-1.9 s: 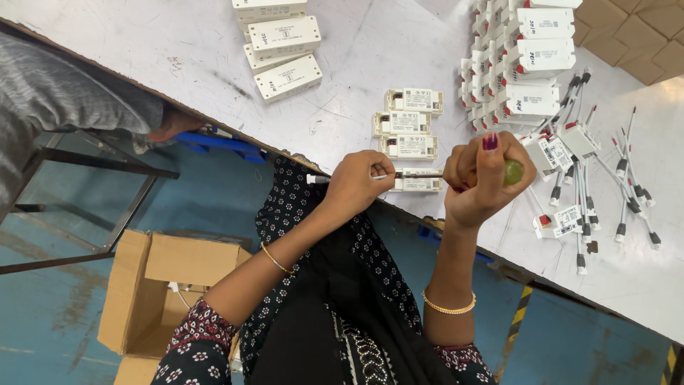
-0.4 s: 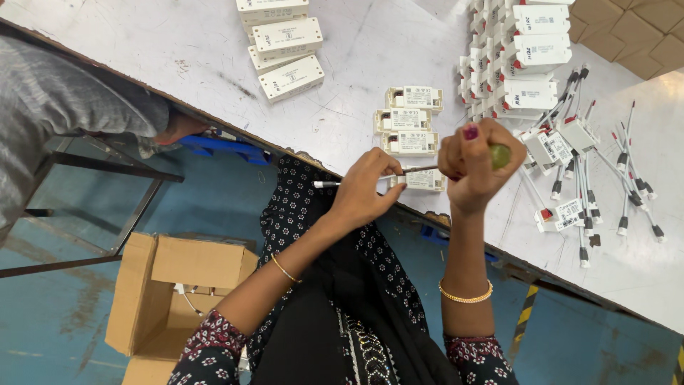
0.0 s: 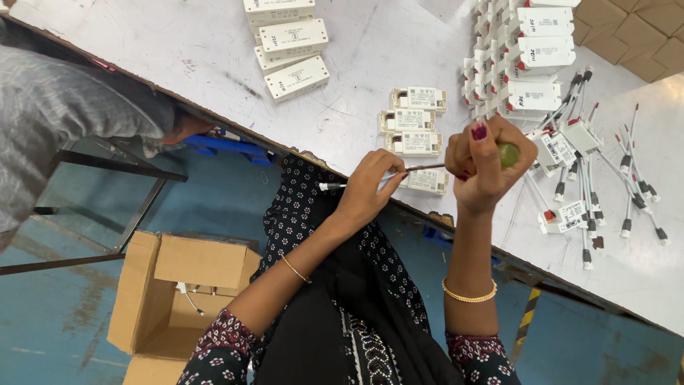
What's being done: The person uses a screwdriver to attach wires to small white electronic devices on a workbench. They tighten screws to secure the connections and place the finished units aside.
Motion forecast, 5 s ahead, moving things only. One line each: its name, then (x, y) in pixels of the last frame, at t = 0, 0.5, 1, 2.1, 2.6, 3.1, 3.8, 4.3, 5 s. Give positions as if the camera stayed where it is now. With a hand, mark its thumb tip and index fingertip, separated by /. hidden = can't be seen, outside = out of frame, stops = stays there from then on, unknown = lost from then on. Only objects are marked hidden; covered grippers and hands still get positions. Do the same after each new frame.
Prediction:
green-handled screwdriver: (468, 161) (476, 152) (493, 153) (487, 228) (478, 233) (490, 247) (576, 206) (658, 238) outside
small white LED driver: (422, 180) (430, 178) (434, 182) (427, 213) (423, 212) (427, 215) (468, 204) (485, 212) (495, 197)
short wire with white connector: (359, 183) (365, 178) (372, 187) (359, 223) (357, 229) (358, 234) (419, 198) (449, 207) (475, 210)
left hand: (402, 176)/(399, 170) (409, 171)/(405, 164) (414, 174)/(412, 168) (406, 215)/(407, 204) (401, 218)/(401, 208) (402, 223)/(405, 213) (467, 194)/(464, 193) (494, 213)/(490, 210) (523, 219)/(521, 216)
right hand: (482, 127)/(485, 162) (490, 116)/(494, 151) (510, 110)/(512, 150) (498, 184)/(499, 226) (486, 186)/(488, 230) (502, 204)/(502, 247) (587, 159)/(578, 204) outside/(680, 235) outside

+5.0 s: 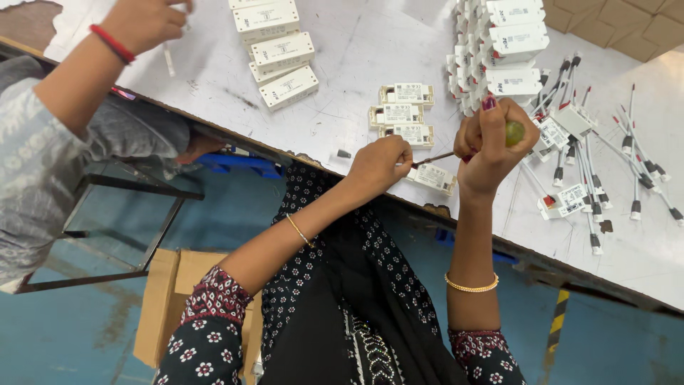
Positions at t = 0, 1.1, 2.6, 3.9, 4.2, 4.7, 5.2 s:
green-handled screwdriver: (474, 145) (450, 80) (423, 184) (428, 66) (441, 80) (455, 93) (464, 92)
small white LED driver: (432, 178) (432, 178) (412, 169) (424, 165) stops
short wire with white connector: (372, 160) (357, 126) (339, 186) (337, 144) (346, 153) (358, 151) (345, 148)
left hand: (407, 164)/(406, 161) (396, 126)/(392, 123) (375, 164)/(374, 165) (375, 121)/(370, 122) (386, 128)/(385, 127) (380, 143)/(387, 127) (382, 143)/(390, 131)
right hand: (491, 104)/(494, 141) (456, 33)/(462, 76) (402, 190)/(401, 160) (433, 33)/(442, 65) (443, 49)/(451, 82) (463, 57)/(475, 90) (479, 55)/(488, 87)

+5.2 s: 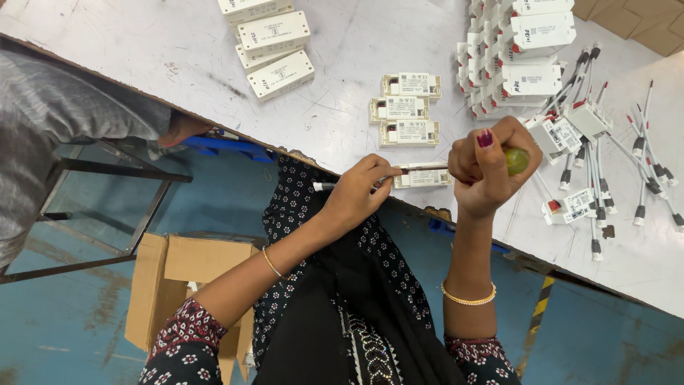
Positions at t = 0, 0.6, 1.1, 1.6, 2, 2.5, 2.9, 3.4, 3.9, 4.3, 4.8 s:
green-handled screwdriver: (472, 165) (485, 167) (488, 173) (482, 182) (481, 185) (489, 187) (491, 191) (491, 189) (492, 186) (493, 193) (474, 181)
short wire with white connector: (355, 186) (364, 188) (368, 190) (366, 204) (365, 208) (368, 205) (365, 199) (363, 189) (364, 189) (363, 188) (355, 188)
left hand: (390, 182)/(398, 172) (403, 175)/(400, 175) (406, 179)/(404, 176) (398, 183)/(393, 180) (398, 185)/(393, 182) (400, 198)/(404, 187) (397, 197)/(404, 185) (397, 195)/(407, 182) (396, 193)/(409, 181) (397, 194)/(409, 185) (391, 191)/(402, 181)
right hand: (489, 137)/(495, 161) (504, 135)/(506, 160) (509, 139)/(511, 168) (502, 147)/(506, 176) (504, 150)/(507, 179) (511, 153)/(513, 182) (514, 159)/(518, 188) (516, 157)/(517, 186) (515, 153)/(519, 183) (516, 160)/(520, 190) (487, 144)/(490, 175)

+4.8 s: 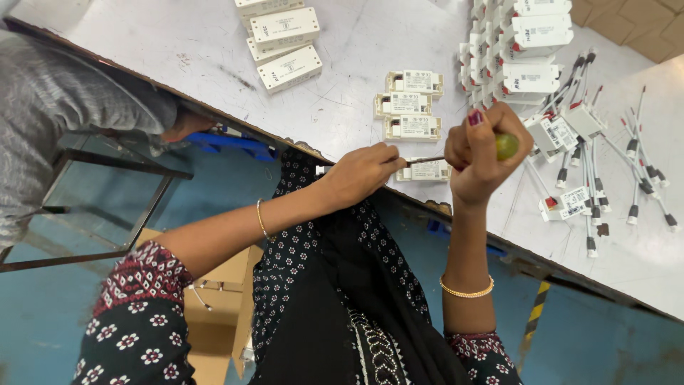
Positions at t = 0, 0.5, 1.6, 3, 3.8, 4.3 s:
green-handled screwdriver: (468, 153) (447, 168) (488, 181) (448, 178) stops
small white LED driver: (422, 169) (422, 169) (422, 169) (427, 170) (428, 168) (441, 164)
short wire with white connector: (357, 169) (349, 173) (350, 179) (368, 181) (373, 178) (377, 175)
left hand: (391, 173)/(401, 163) (384, 178)/(389, 170) (390, 168)/(387, 166) (413, 166)/(414, 158) (416, 163)/(417, 155) (421, 160)/(421, 153)
right hand: (480, 117)/(483, 148) (452, 124)/(454, 158) (464, 149)/(466, 153) (426, 171)/(431, 160) (430, 171)/(437, 162) (431, 163)/(442, 165)

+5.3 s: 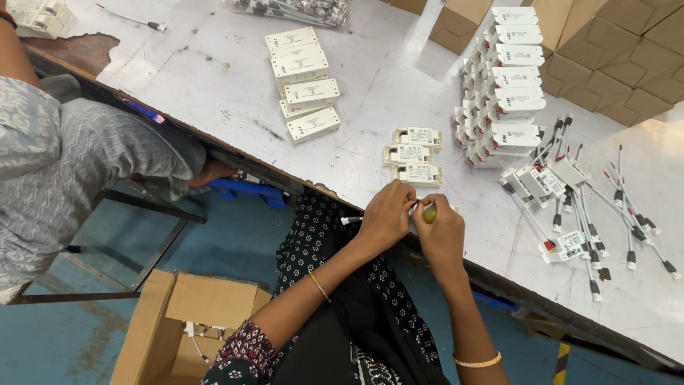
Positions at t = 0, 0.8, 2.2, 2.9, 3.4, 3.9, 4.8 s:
green-handled screwdriver: (429, 214) (437, 213) (439, 214) (438, 216) (446, 209) (455, 201) (470, 208)
small white LED driver: (432, 211) (426, 213) (429, 213) (424, 212) (434, 206) (440, 197) (448, 201)
short wire with white connector: (377, 216) (379, 216) (383, 217) (376, 214) (387, 211) (395, 201) (398, 207)
left hand: (410, 204)/(410, 197) (412, 202)/(412, 197) (417, 204)/(417, 198) (413, 202)/(412, 196) (424, 197)/(423, 192) (430, 189)/(428, 183) (435, 196)/(433, 191)
right hand: (418, 206)/(426, 203) (422, 206)/(428, 204) (425, 205)/(433, 204) (423, 206)/(427, 203) (433, 200)/(438, 200) (439, 192)/(443, 190) (452, 200)/(457, 184)

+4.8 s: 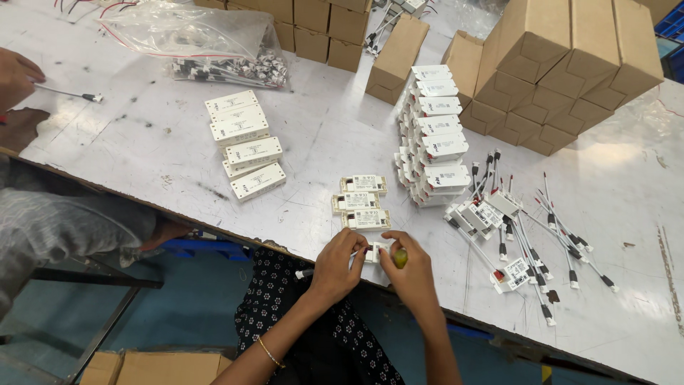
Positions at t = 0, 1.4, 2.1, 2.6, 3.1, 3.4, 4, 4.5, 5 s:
green-handled screwdriver: (400, 259) (381, 273) (381, 272) (383, 265) (395, 262) (378, 270) hidden hidden hidden
small white LED driver: (379, 253) (364, 261) (361, 262) (362, 258) (372, 254) (354, 262) (353, 265) (351, 271) (348, 277)
short wire with white connector: (329, 266) (311, 274) (305, 271) (320, 259) (317, 260) (303, 274) (307, 278) (310, 280) (300, 290)
left hand: (364, 251)/(363, 246) (344, 260)/(343, 252) (341, 262)/(340, 256) (339, 258)/(341, 252) (338, 257)/(340, 248) (332, 265)/(334, 256) (329, 268)/(332, 258) (327, 272)/(331, 264) (321, 283)/(331, 271)
right hand: (381, 253)/(385, 236) (355, 272)/(367, 253) (354, 274)/(364, 253) (357, 274)/(365, 252) (368, 266)/(375, 246) (347, 276)/(353, 252) (346, 279)/(351, 255) (342, 286)/(347, 260) (343, 293)/(348, 267)

